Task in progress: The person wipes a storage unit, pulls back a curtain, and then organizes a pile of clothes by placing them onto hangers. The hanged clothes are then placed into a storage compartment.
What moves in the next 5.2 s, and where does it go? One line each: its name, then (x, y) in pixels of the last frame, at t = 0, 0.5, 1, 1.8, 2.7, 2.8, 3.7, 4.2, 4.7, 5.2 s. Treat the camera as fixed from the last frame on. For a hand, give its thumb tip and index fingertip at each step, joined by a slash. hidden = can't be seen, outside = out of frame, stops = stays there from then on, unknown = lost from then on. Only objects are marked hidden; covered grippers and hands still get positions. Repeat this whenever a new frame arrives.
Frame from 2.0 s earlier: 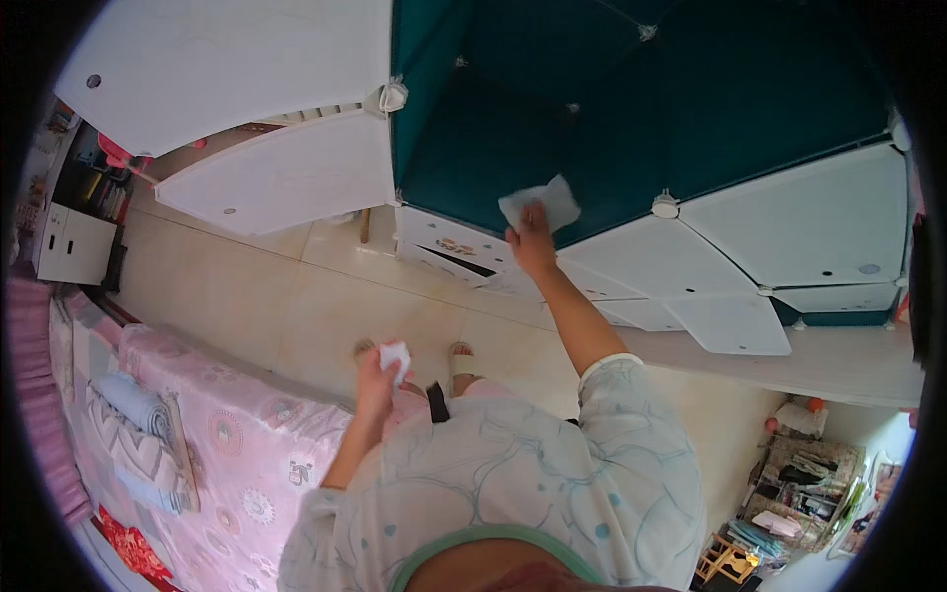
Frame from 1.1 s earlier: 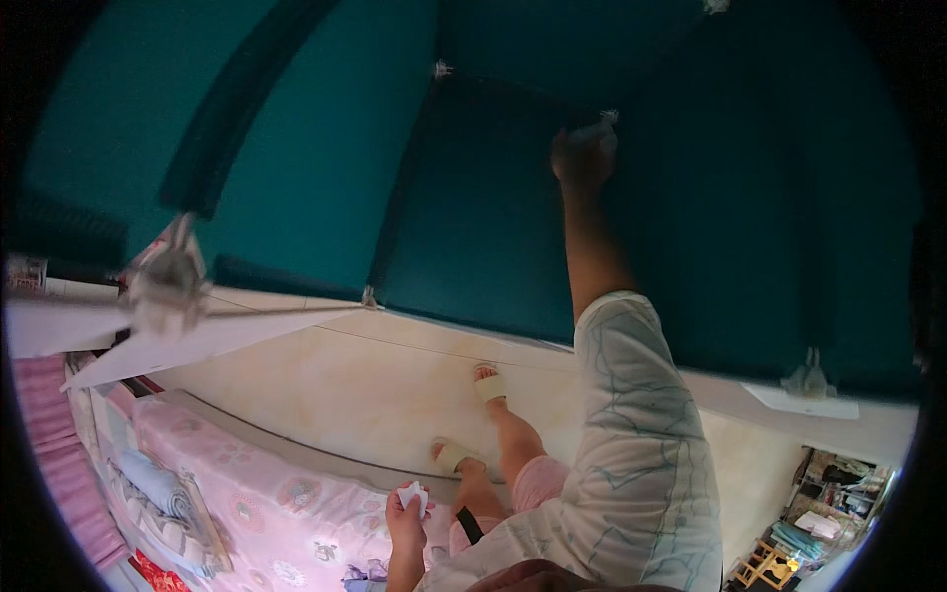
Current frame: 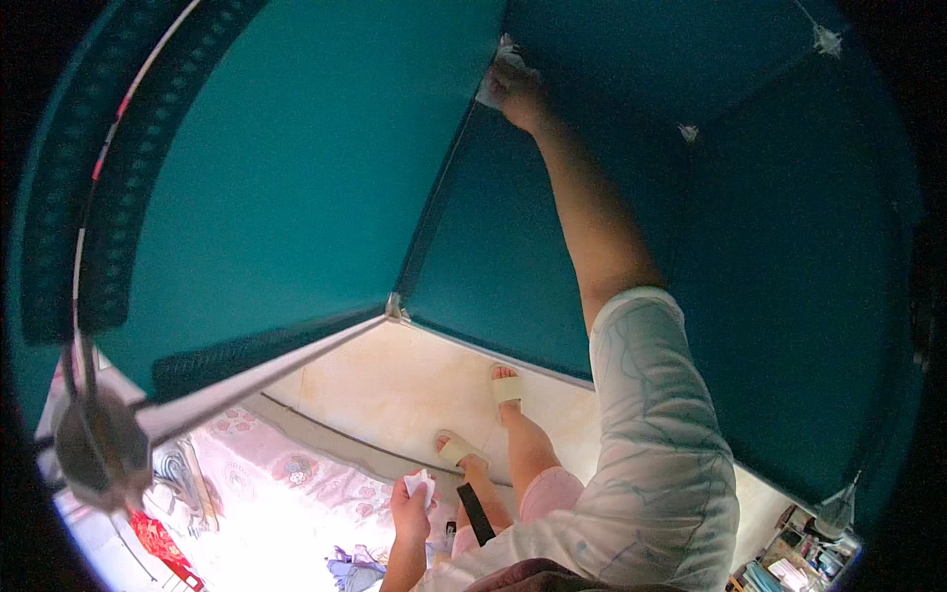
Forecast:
white wet wipe: (503, 77) (446, 225) (423, 355) (362, 479) (292, 563) (324, 551) hidden hidden (345, 494) (364, 490)
white wet wipe: (420, 485) (408, 510) (378, 521) (383, 534) (382, 559) (361, 563) (378, 579) (415, 556) (644, 345) (570, 308)
left hand: (423, 485)/(419, 474) (411, 510)/(409, 498) (380, 525)/(375, 509) (364, 524)/(377, 516) outside/(319, 559) (378, 580)/(359, 557) (351, 580)/(352, 577) (404, 552)/(396, 546) (355, 498)/(361, 500) (381, 498)/(381, 498)
right hand: (492, 87)/(489, 70) (443, 243)/(426, 229) (431, 346)/(414, 331) (377, 473)/(376, 464) (388, 565)/(410, 569) (382, 573)/(390, 571) (385, 583)/(390, 573) (423, 564)/(429, 555) (600, 380)/(610, 364) (543, 321)/(551, 283)

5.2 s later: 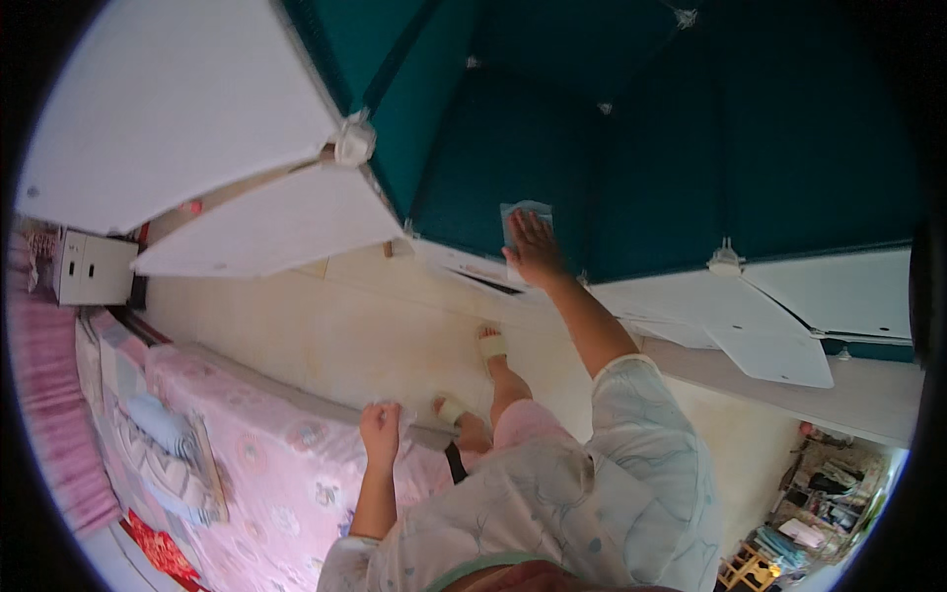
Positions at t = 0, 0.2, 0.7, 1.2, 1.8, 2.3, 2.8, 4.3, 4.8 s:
white wet wipe: (378, 405) (383, 408) (409, 401) (406, 400) (406, 407) (406, 412) (387, 429) (389, 435) (373, 468)
white wet wipe: (527, 232) (545, 170) (526, 96) (461, 128) (478, 157) (589, 120) (574, 198) (688, 37) (691, 117)
left hand: (394, 408)/(394, 412) (381, 401)/(383, 406) (405, 395)/(407, 400) (406, 396)/(408, 400) (383, 417)/(385, 423) (403, 405)/(405, 411) (379, 424)/(383, 429) (396, 428)/(395, 431) (370, 465)/(375, 466)
right hand: (509, 243)/(511, 216) (521, 166)/(540, 147) (507, 90)/(527, 88) (439, 149)/(448, 120) (459, 162)/(469, 136) (575, 113)/(594, 103) (558, 193)/(585, 179) (671, 48)/(684, 35) (685, 133)/(686, 125)

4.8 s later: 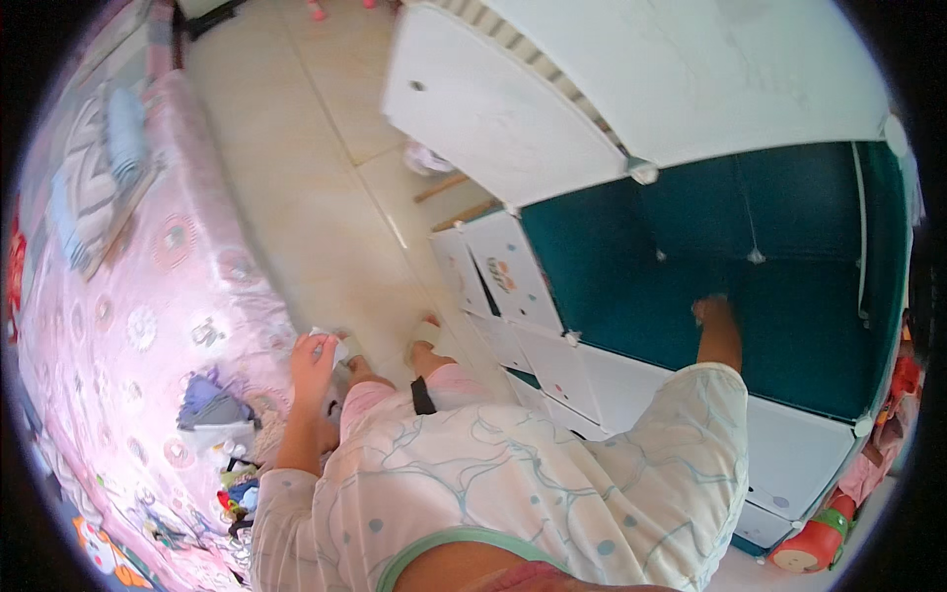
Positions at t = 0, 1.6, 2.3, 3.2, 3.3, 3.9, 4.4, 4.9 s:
white wet wipe: (709, 305) hidden (399, 6) (434, 153) (439, 147) hidden hidden hidden
long wooden pole: (440, 188) (440, 188) (440, 188) (440, 188) (440, 188) (704, 209) (751, 152) hidden
left hand: (331, 340)/(331, 346) (210, 95)/(220, 86) (263, 55)/(275, 51) (276, 68)/(285, 65) (279, 74)/(289, 72) (332, 54)/(322, 57) (281, 74)/(276, 76) (227, 10)/(227, 1)
right hand: (699, 309)/(701, 306) (405, 94)/(410, 99) (410, 8)/outside (438, 150)/(446, 153) (448, 142)/(455, 148) (548, 146)/(568, 175) (553, 108)/(551, 115) outside

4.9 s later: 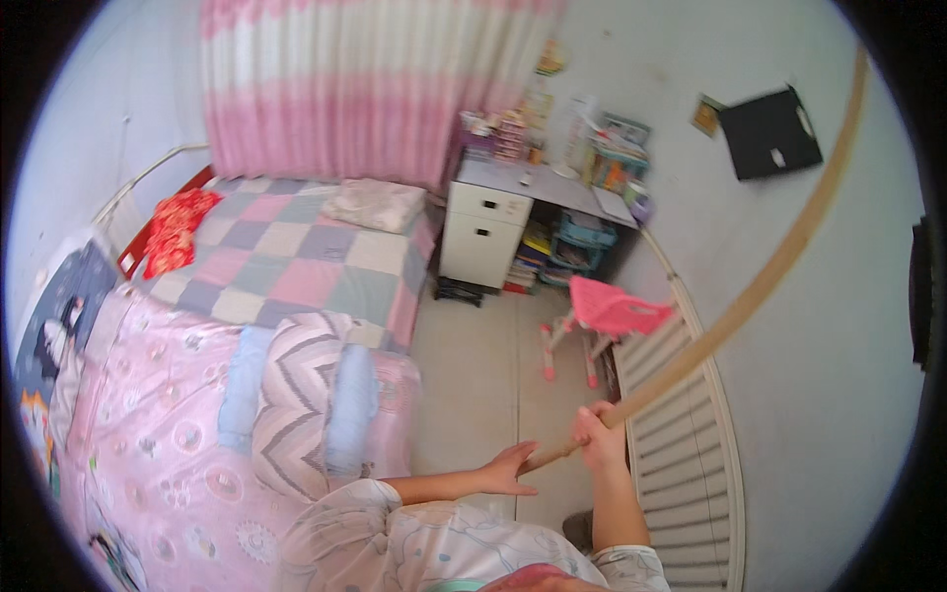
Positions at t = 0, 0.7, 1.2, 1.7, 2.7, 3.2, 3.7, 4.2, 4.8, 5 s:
long wooden pole: (750, 300) (487, 133) (451, 83) (430, 80) (437, 82) (440, 83) (442, 80) (470, 80) (536, 90) (546, 94)
pink and white curtain panel: (451, 89) (451, 89) (451, 89) (451, 89) (451, 89) (454, 15) (462, 12) (480, 10) (553, 23) (567, 28)
left hand: (533, 481)/(532, 449) (518, 147)/(506, 145) (467, 81)/(447, 69) (437, 63)/(417, 52) (447, 69)/(426, 59) (446, 63)/(427, 52) (447, 36)/(428, 25) (479, 29)/(461, 17) (554, 54)/(538, 34) (566, 57)/(552, 35)
right hand: (580, 414)/(590, 419) (510, 383)/(512, 369) (489, 258)/(493, 254) (456, 206)/(460, 201) (461, 212)/(466, 208) (461, 202)/(466, 197) (453, 164)/(457, 160) (464, 162)/(469, 159) (501, 187)/(507, 185) (511, 189)/(517, 188)

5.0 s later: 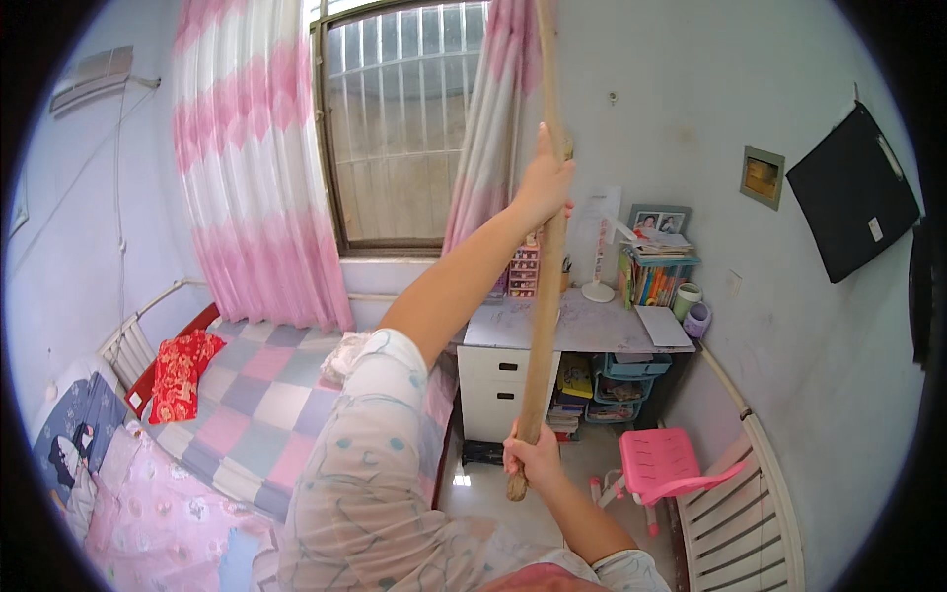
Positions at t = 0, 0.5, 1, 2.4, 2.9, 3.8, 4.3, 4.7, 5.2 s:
long wooden pole: (555, 229) (541, 267) (512, 260) (353, 187) (312, 141) (316, 250) (253, 346) (226, 483) (242, 510)
pink and white curtain panel: (493, 133) (488, 171) (459, 254) stops
pink and white curtain panel: (252, 166) (252, 166) (252, 166) (258, 187) (274, 176) (227, 268) stops
left hand: (573, 166)/(538, 127) (556, 205)/(513, 164) (526, 205)/(483, 163) (357, 188)/(345, 178) (318, 168)/(298, 159) (312, 219)/(308, 229) (290, 366)/(274, 366) (357, 504)/(350, 513) (478, 537)/(478, 547)
right hand: (505, 442)/(516, 436) (520, 458)/(530, 450) (513, 466)/(520, 455) (379, 295)/(380, 265) (342, 195)/(339, 186) (394, 344)/(388, 329) (350, 403)/(328, 393) (250, 376)/(208, 352) (259, 455)/(235, 460)

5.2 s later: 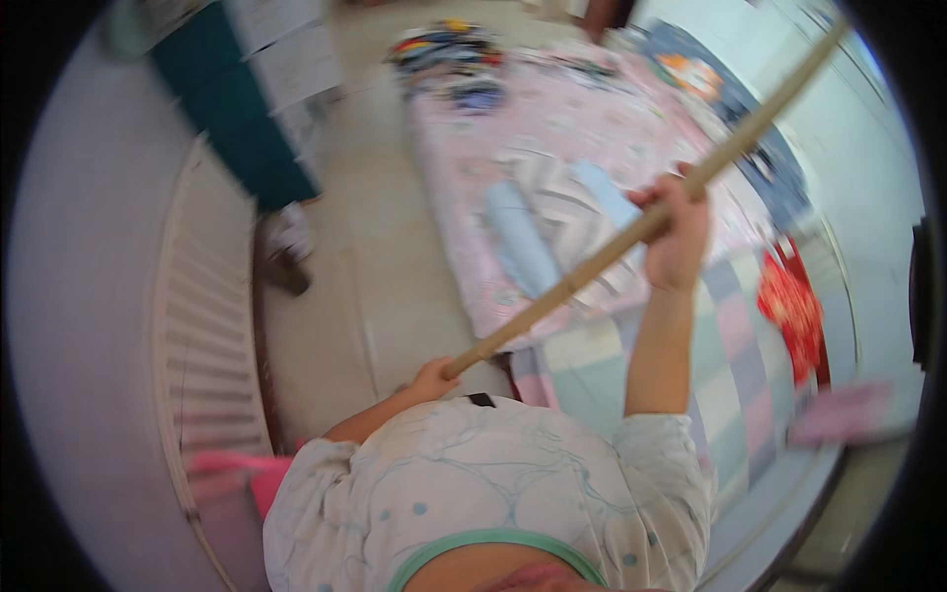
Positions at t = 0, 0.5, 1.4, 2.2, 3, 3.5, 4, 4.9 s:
long wooden pole: (651, 219) (369, 166) (240, 82) (187, 82) (165, 129) (191, 107) stops
left hand: (459, 382)/(454, 370) (331, 319)/(329, 311) (228, 63)/(241, 69) (172, 69)/(184, 73) (151, 107)/(144, 115) (162, 86)/(150, 91) unknown
right hand: (670, 178)/(676, 162) (275, 108)/(283, 128) (300, 117)/(295, 107) (343, 81)/(344, 84) (339, 91)/(342, 95) (340, 90)/(344, 94) (356, 85)/(358, 88) (352, 41)/(351, 40)

